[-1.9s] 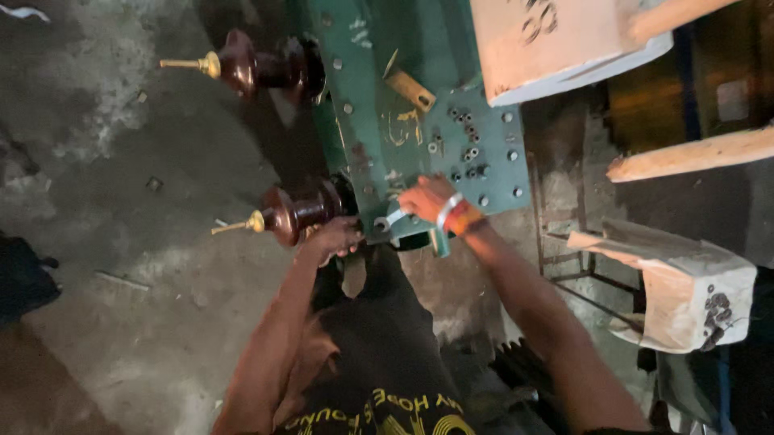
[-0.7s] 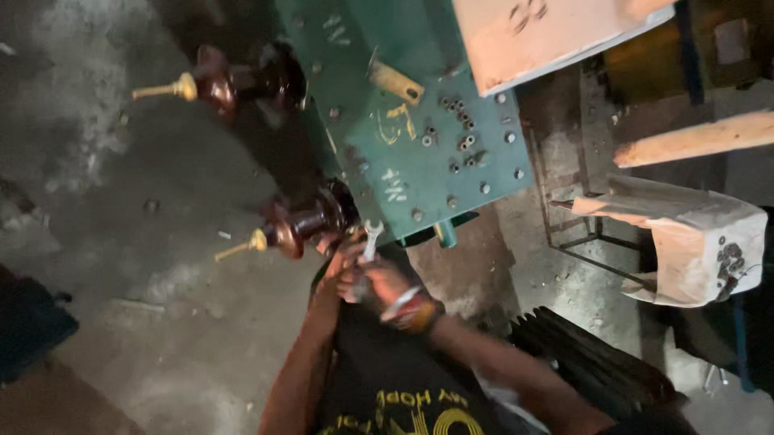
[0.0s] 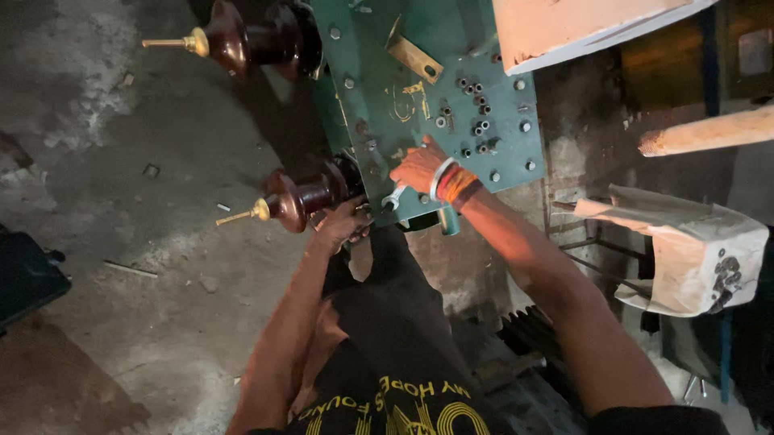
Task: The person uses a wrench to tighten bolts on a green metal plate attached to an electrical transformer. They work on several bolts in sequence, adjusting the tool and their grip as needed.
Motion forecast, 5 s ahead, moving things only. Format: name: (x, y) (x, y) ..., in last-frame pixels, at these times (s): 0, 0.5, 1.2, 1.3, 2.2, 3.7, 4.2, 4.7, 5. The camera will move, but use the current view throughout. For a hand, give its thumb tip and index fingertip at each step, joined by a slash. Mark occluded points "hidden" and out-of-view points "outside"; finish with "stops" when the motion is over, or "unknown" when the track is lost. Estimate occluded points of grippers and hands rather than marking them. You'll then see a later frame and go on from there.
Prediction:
silver combination wrench: (399, 191) (404, 214) (396, 238) (412, 220) hidden (409, 200) (400, 202) (384, 235) (376, 239)
left hand: (371, 222)/(376, 202) (370, 225)/(371, 215) (367, 224)/(376, 224) (367, 221)/(373, 223) (358, 208)/(363, 207) (363, 219)/(373, 211) (366, 219)/(373, 218) (340, 231)/(351, 218) (357, 219)/(371, 219)
right hand: (403, 186)/(404, 183) (405, 213)/(411, 194) (409, 241)/(407, 247) (423, 229)/(417, 219) (413, 224)/(416, 206) (414, 199)/(418, 190) (403, 198)/(405, 182) (371, 254)/(377, 251) (369, 244)/(361, 245)

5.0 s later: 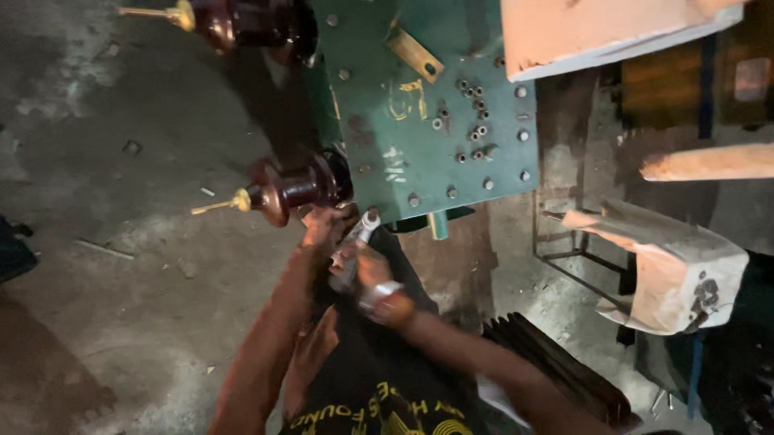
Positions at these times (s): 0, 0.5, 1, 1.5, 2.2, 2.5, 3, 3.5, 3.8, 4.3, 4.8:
silver combination wrench: (362, 234) (397, 204) (392, 196) (361, 229) (395, 213) (394, 213) (376, 234) (394, 222) (392, 209) (393, 217) (369, 239)
left hand: (343, 213)/(358, 214) (351, 209)/(353, 224) (344, 210)/(354, 207) (335, 217)/(354, 211) (356, 216)/(362, 208) (382, 211)/(377, 205) (381, 214)/(370, 202) (383, 213)/(377, 213) (381, 205)/(366, 211) (380, 209)/(376, 213) (374, 206)/(373, 210)
right hand: (354, 239)/(346, 240) (405, 203)/(406, 190) (394, 200)/(404, 166) (332, 253)/(324, 260) (404, 219)/(416, 222) (397, 216)/(423, 216) (378, 224)/(365, 239) (398, 227)/(405, 249) (400, 221)/(400, 232) (400, 240)/(374, 245) (363, 247)/(361, 235)

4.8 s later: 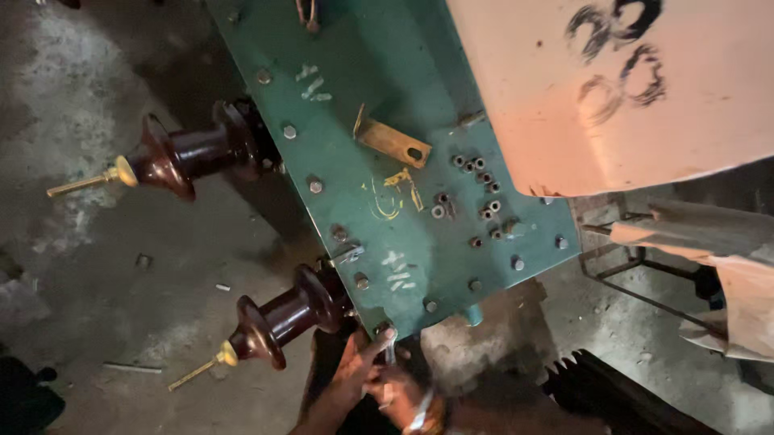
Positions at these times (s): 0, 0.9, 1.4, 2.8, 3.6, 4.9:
silver combination wrench: (391, 353) (405, 364) (402, 350) hidden (446, 423) (348, 400)
silver open-end wrench: hidden (360, 373) (358, 394) hidden (301, 346) (292, 274)
left hand: (384, 335)/(386, 332) (352, 337)/(382, 342) (381, 346)/(385, 333) (399, 335)/(394, 317) (313, 341)/(330, 320) (323, 278)/(334, 277)
right hand: (385, 368)/(381, 347) (409, 374)/(407, 398) (401, 353)/(414, 383) (374, 354)/(358, 340) (440, 430)/(434, 417) (343, 418)/(332, 402)

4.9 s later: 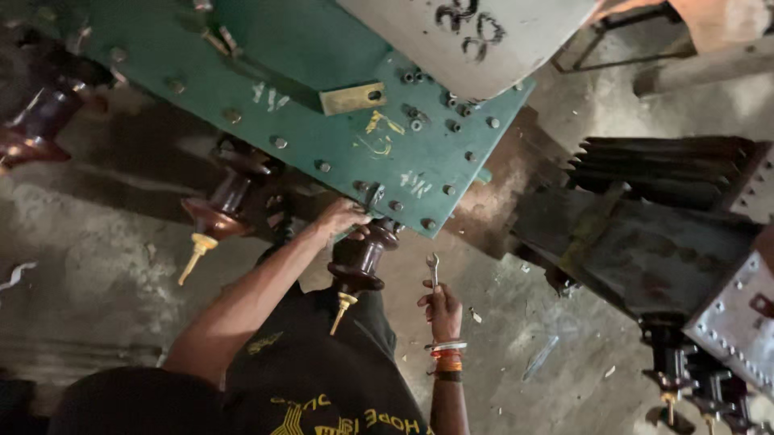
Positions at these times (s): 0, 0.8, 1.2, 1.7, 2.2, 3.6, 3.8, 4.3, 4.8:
silver combination wrench: (434, 275) (419, 208) (416, 204) (415, 216) (416, 214) (410, 197) (411, 198) (386, 224) (408, 209)
left hand: (368, 219)/(374, 213) (369, 214)/(375, 217) (374, 210)/(379, 211) (371, 205)/(376, 207) (371, 204)/(375, 205) (377, 197)/(378, 196) (377, 195)/(378, 193) (380, 204)/(383, 204) (378, 199)/(384, 201)
right hand: (438, 285)/(426, 282) (435, 213)/(430, 208) (433, 203)/(428, 200) (426, 221)/(425, 220) (425, 220)/(424, 218) (420, 190)/(423, 191) (427, 192)/(424, 194) (376, 234)/(371, 235) (399, 214)/(405, 208)

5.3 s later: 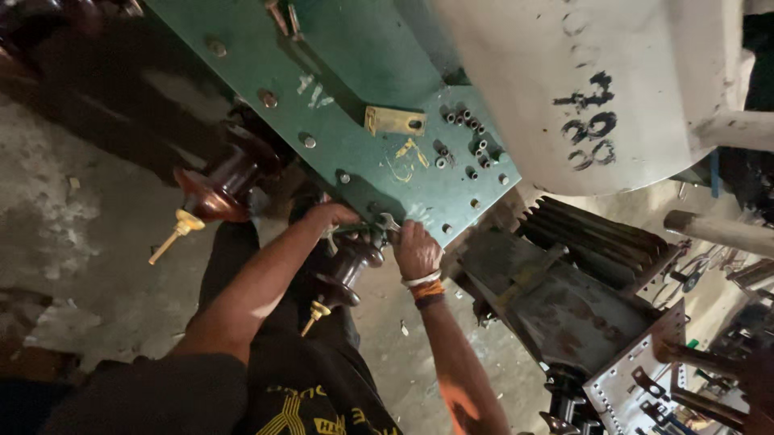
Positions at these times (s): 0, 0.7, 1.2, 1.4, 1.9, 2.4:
silver open-end wrench: (342, 231) (343, 239) (360, 267) (358, 268) (364, 266) (365, 267)
left hand: (373, 215)/(377, 220) (366, 224)/(371, 228) (377, 241)/(381, 246) (377, 230)/(382, 239) (380, 225)/(382, 231) (384, 225)/(388, 232)

